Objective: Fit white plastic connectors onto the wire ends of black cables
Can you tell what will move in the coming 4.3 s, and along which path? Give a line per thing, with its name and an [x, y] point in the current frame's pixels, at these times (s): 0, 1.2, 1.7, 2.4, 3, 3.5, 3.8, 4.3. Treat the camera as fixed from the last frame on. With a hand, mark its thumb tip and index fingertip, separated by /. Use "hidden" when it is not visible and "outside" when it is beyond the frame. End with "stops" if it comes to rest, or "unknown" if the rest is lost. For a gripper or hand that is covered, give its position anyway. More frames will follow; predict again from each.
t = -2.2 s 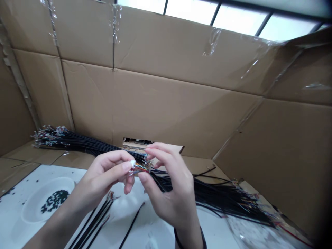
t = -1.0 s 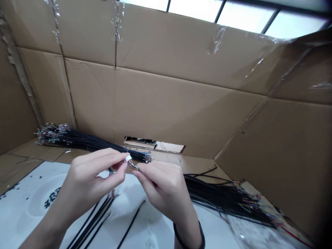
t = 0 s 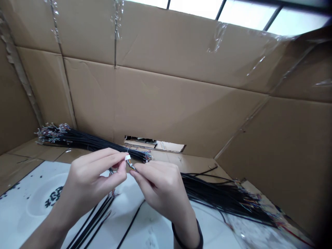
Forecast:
white plastic connector: [128, 157] [129, 156] [122, 169] [129, 174] [132, 158] [133, 155] [137, 157] [132, 161]
black cable with colored wire ends: [134, 168] [146, 165] [147, 178] [147, 183] [149, 174] [150, 173] stops
left hand: [122, 163]/[128, 162] [127, 163]/[130, 152] [127, 160]/[131, 150] [129, 167]/[133, 155] [127, 164]/[135, 151] [133, 164]/[130, 151] [129, 160]/[130, 144] [134, 160]/[135, 152]
right hand: [134, 169]/[137, 182] [138, 166]/[136, 164] [137, 172]/[134, 181] [134, 177]/[137, 189] [139, 167]/[137, 168] [141, 164]/[136, 169] [145, 163]/[141, 170] [140, 166]/[138, 168]

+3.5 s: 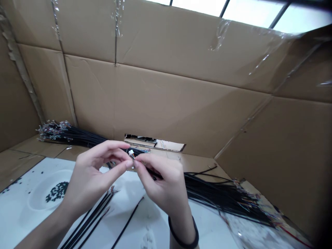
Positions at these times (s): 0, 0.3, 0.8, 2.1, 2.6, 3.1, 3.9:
white plastic connector: [131, 152] [135, 155] [130, 158] [132, 164] [135, 167] stops
black cable with colored wire ends: [148, 170] [151, 170] [150, 171] [136, 173] stops
left hand: [131, 161]/[128, 148] [127, 158]/[129, 141] [132, 158]/[133, 149] [133, 163]/[137, 152] [136, 166]/[139, 153] [137, 164]/[139, 153] [136, 163]/[138, 157]
right hand: [139, 162]/[134, 166] [143, 160]/[139, 167] [137, 163]/[135, 165] [134, 168]/[138, 176] [134, 175]/[140, 179] [135, 175]/[139, 178] [134, 167]/[136, 175]

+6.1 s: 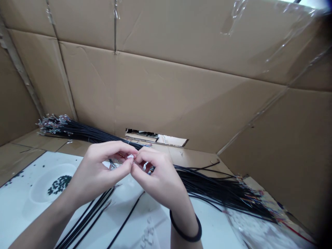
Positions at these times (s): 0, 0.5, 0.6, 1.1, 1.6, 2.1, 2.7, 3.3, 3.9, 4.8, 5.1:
black cable with colored wire ends: [148, 168] [146, 167] [146, 167] [144, 166] [143, 166] [145, 165] [147, 165] [146, 164] [144, 165] [142, 164] [142, 164]
left hand: [132, 157]/[136, 157] [129, 157]/[138, 159] [129, 157]/[138, 160] [130, 157]/[138, 159] [131, 156]/[139, 159] [132, 156]/[139, 154] [133, 155]/[140, 146] [134, 156]/[141, 157] [134, 156]/[140, 159] stops
right hand: [131, 162]/[137, 173] [131, 161]/[138, 171] [131, 161]/[138, 171] [131, 161]/[137, 170] [129, 160]/[136, 171] [133, 159]/[138, 170] [134, 158]/[136, 167] [133, 158]/[138, 169] [133, 160]/[135, 169] [132, 161]/[131, 166] [132, 161]/[130, 166]

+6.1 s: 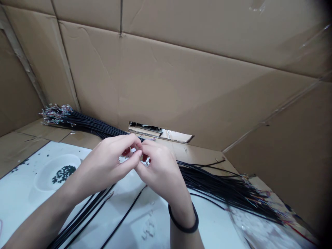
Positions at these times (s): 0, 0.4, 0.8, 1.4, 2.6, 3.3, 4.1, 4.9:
white plastic connector: [133, 150] [137, 146] [139, 147] [139, 152] [136, 151] [142, 149] [143, 152] [140, 145]
black cable with colored wire ends: [145, 159] [151, 159] [155, 161] [158, 164] [160, 162] [164, 161] [154, 156] [162, 156]
left hand: [138, 151]/[141, 155] [138, 149]/[146, 147] [133, 149]/[140, 137] [135, 151]/[138, 143] [136, 151]/[144, 150] [137, 153]/[143, 157] [144, 156]/[143, 163] [141, 148]/[143, 155]
right hand: [136, 156]/[132, 158] [138, 150]/[142, 162] [137, 152]/[144, 164] [143, 158]/[145, 168] [145, 158]/[146, 158] [152, 154]/[151, 162] [159, 151]/[156, 154] [158, 147]/[147, 148]

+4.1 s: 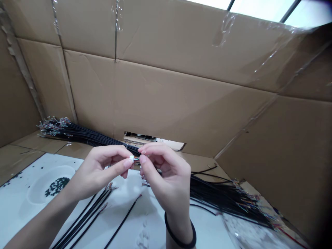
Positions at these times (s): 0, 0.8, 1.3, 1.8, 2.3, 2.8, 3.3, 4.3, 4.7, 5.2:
white plastic connector: [132, 158] [130, 152] [130, 165] [128, 173] [125, 169] [125, 190] [115, 183] [120, 188] [121, 180] [121, 172]
black cable with colored wire ends: [140, 160] [147, 161] [141, 170] [137, 180] [135, 172] [146, 181] [139, 190] [144, 201] [143, 192] [134, 183]
left hand: [133, 161]/[132, 168] [130, 155]/[132, 160] [132, 167]/[130, 177] [130, 176]/[129, 187] [126, 171]/[122, 183] [128, 194]/[127, 203] [113, 187]/[119, 197] [115, 191]/[121, 203] [118, 183]/[124, 191] [118, 173]/[123, 181]
right hand: [144, 156]/[140, 159] [143, 153]/[134, 154] [143, 167]/[145, 173] [135, 172]/[142, 181] [145, 166]/[136, 173] [141, 171]/[137, 179] [135, 176]/[135, 183] [125, 198]/[136, 195] [131, 182]/[135, 190] [131, 178]/[137, 186]

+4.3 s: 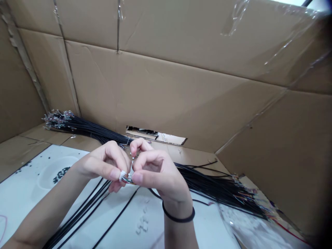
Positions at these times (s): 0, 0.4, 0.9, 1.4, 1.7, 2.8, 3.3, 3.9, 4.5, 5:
white plastic connector: [122, 176] [124, 168] [124, 161] [121, 159] [120, 163] [120, 163] [121, 165] [127, 165] [126, 165] [121, 147]
black cable with colored wire ends: [145, 187] [144, 179] [136, 171] [132, 167] [134, 172] [133, 171] [132, 172] [145, 190] [143, 191] [133, 153]
left hand: [118, 178]/[124, 188] [121, 171]/[126, 178] [121, 162]/[126, 170] [119, 162]/[124, 169] [119, 163]/[122, 173] [118, 164]/[123, 171] [118, 167]/[123, 174] [127, 166]/[124, 174] [126, 166]/[121, 175] [122, 151]/[122, 157]
right hand: [128, 183]/[137, 181] [133, 170]/[137, 177] [133, 166]/[139, 174] [134, 164]/[134, 174] [133, 174]/[131, 179] [131, 165]/[133, 173] [128, 167]/[132, 173] [127, 170]/[140, 180] [122, 167]/[135, 176] [131, 155]/[127, 155]

